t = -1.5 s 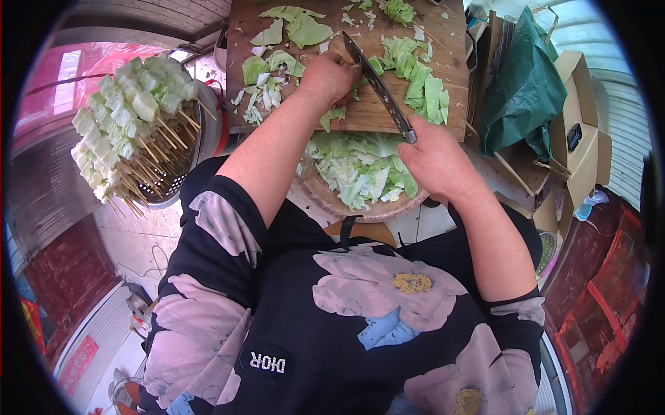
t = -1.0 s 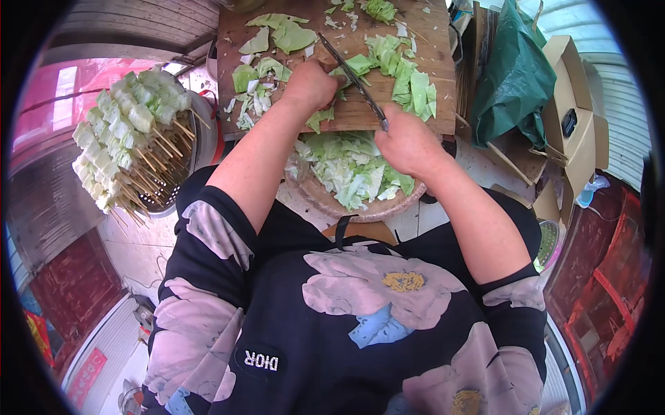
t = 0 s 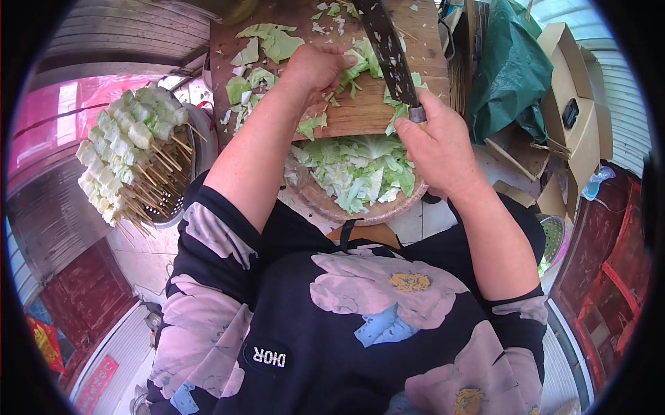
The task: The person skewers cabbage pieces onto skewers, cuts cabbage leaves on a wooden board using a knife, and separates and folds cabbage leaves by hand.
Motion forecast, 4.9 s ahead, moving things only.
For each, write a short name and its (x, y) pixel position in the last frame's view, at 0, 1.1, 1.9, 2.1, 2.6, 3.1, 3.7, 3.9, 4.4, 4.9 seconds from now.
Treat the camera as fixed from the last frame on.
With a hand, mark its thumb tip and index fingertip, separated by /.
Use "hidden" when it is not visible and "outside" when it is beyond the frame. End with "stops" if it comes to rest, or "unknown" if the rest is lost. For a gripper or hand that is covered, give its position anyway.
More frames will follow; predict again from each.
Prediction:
cleaver with wooden handle: (393, 60) (365, 84) (364, 77) (364, 77) (353, 82) (313, 106) stops
bamboo skewer with green cabbage: (365, 11) (365, 11) (365, 11) (365, 11) (365, 11) (365, 11) (349, 18) (335, 72) (342, 76) (340, 83)
small stack of cut cabbage squares: (353, 64) (342, 75) (347, 76) (348, 78) (295, 42) (234, 22) (226, 34) (234, 38) (241, 31) (244, 25)
left hand: (356, 60)/(347, 60) (343, 73)/(333, 70) (353, 84)/(333, 75) (353, 90)/(330, 69) (294, 43)/(293, 40) (218, 22)/(239, 20) (221, 33)/(228, 28) (228, 38)/(232, 32) (244, 32)/(234, 26) (245, 33)/(234, 17)
right hand: (402, 123)/(405, 105) (398, 140)/(400, 131) (391, 130)/(394, 117) (393, 131)/(395, 118) (384, 133)/(388, 113) (374, 57)/(378, 49) (374, 38)/(381, 39) (366, 105)/(369, 104) (370, 107)/(377, 106) (366, 119)/(370, 118)

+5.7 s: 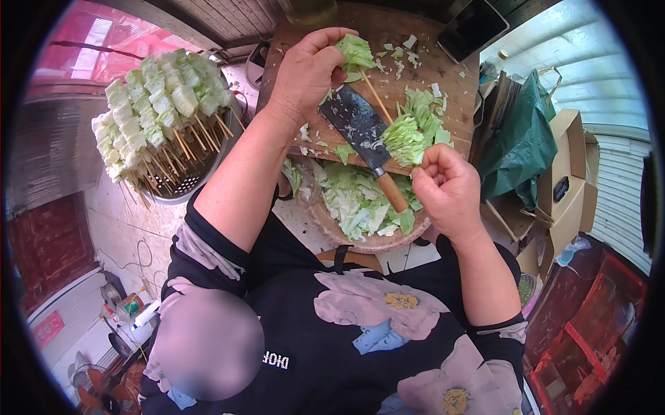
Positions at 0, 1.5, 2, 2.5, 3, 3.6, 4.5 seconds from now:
bamboo skewer with green cabbage: (403, 139) (386, 117) (386, 109) (421, 71) (420, 60) (428, 67) (428, 67)
small stack of cut cabbage squares: (354, 53) (375, 90) (377, 83) hidden hidden hidden hidden
bunch of large green cabbage leaves: (331, 57) (331, 57) (331, 57) (331, 57) (331, 57) (329, 68) (391, 141)
left hand: (339, 57)/(352, 40) (359, 49)/(384, 75) (362, 50)/(379, 73) (408, 136)/(401, 127) (394, 207)/(397, 194) (372, 195)/(374, 178) (392, 109)/(402, 106)
right hand: (415, 173)/(420, 172) (395, 160)/(400, 159) (394, 151)/(400, 150) (433, 97)/(433, 99) (425, 82)/(432, 67) (348, 61)/(353, 59) (421, 127)/(416, 114)

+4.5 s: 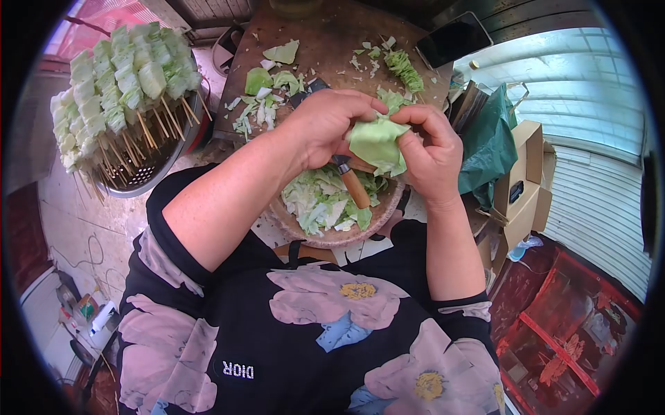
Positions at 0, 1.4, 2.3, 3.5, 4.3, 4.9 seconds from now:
bunch of large green cabbage leaves: (377, 142) (388, 137) (343, 109) (399, 120) (394, 113) (381, 132)
pale triangular cabbage leaf piece: (282, 52) (282, 52) (251, 85) (396, 150) (391, 149) (407, 131)
light green cabbage leaf piece: (258, 80) (258, 80) (255, 97) (393, 156) (389, 155) (402, 139)
left hand: (375, 110)/(384, 107) (391, 157)/(394, 145) (372, 133)/(363, 117) (389, 125)/(396, 124) (379, 114)/(388, 114) (384, 121)/(401, 124)
right hand: (403, 130)/(400, 118) (318, 80)/(320, 66) (254, 84)/(256, 76) (416, 142)/(416, 128) (408, 153)/(407, 126) (435, 147)/(436, 120)

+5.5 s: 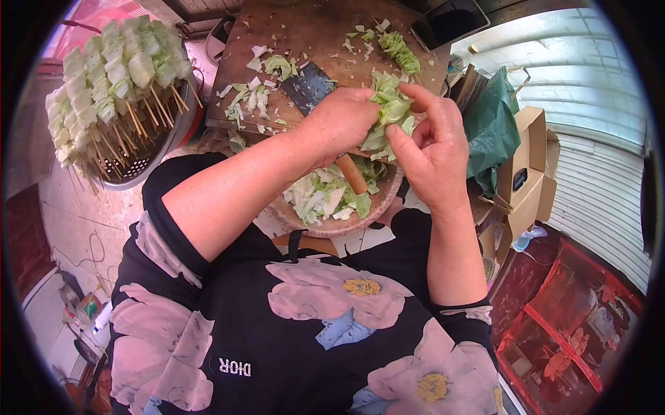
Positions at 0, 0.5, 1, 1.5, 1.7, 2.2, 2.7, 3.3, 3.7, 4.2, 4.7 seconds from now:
bunch of large green cabbage leaves: (389, 106) (390, 101) (399, 112) (394, 108) (379, 101) (351, 58) (361, 74) (380, 114) (387, 119) (383, 118) (370, 89)
left hand: (379, 112)/(391, 114) (383, 101)/(391, 104) (392, 126)/(391, 127) (389, 124)/(393, 121) (376, 99)/(383, 95) (344, 53)/(349, 51) (356, 73)/(362, 69) (378, 114)/(380, 104) (378, 115)/(384, 109) (384, 112)/(387, 111) (370, 80)/(371, 76)
right hand: (399, 131)/(406, 99) (402, 150)/(407, 139) (401, 127)/(405, 115) (405, 121)/(420, 103) (428, 113)/(436, 98) (413, 133)/(421, 130) (399, 129)/(406, 131) (397, 117)/(397, 115) (396, 114)/(398, 113) (390, 116)/(392, 114) (394, 131)/(398, 111)

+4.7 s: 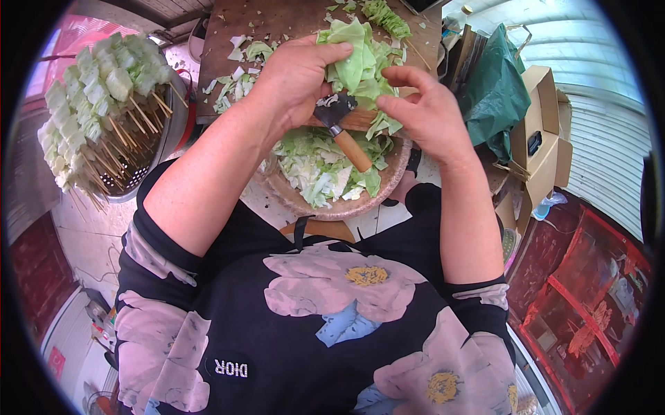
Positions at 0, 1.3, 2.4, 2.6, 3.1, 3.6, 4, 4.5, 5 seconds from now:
bunch of large green cabbage leaves: (351, 57) (369, 95) (368, 88) (370, 91) (368, 70) (370, 70) (372, 73) (368, 75) (332, 37)
left hand: (348, 47)/(351, 44) (369, 87)/(372, 86) (369, 84)/(371, 88) (372, 85)/(374, 85) (366, 64)/(366, 62) (357, 61)/(364, 65) (356, 67)/(373, 68) (376, 73)/(376, 68) (336, 30)/(339, 29)
right hand: (385, 98)/(388, 77) (392, 94)/(390, 77) (390, 91)/(389, 65) (395, 91)/(389, 78) (390, 79)/(388, 79) (393, 81)/(395, 85) (383, 90)/(386, 93) (381, 91)/(381, 97) (412, 100)/(414, 90)

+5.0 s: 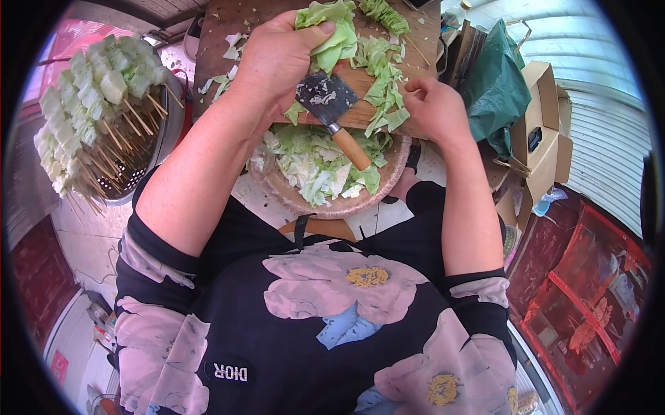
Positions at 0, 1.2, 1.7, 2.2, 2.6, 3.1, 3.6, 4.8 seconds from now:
bunch of large green cabbage leaves: (329, 33) (303, 27) (307, 25) (296, 25) (290, 26) (337, 47) (372, 54) (361, 55)
left hand: (332, 27)/(336, 26) (299, 16)/(308, 15) (306, 18)/(312, 16) (296, 18)/(303, 16) (286, 20)/(295, 17) (335, 46)/(338, 43) (358, 58)/(368, 50) (348, 43)/(358, 54)
right hand: (411, 97)/(413, 87) (387, 74)/(395, 74) (365, 68)/(368, 54) (379, 58)/(373, 41) (376, 54)/(373, 45) (389, 58)/(385, 50) (397, 62)/(393, 60) (382, 59)/(379, 58)

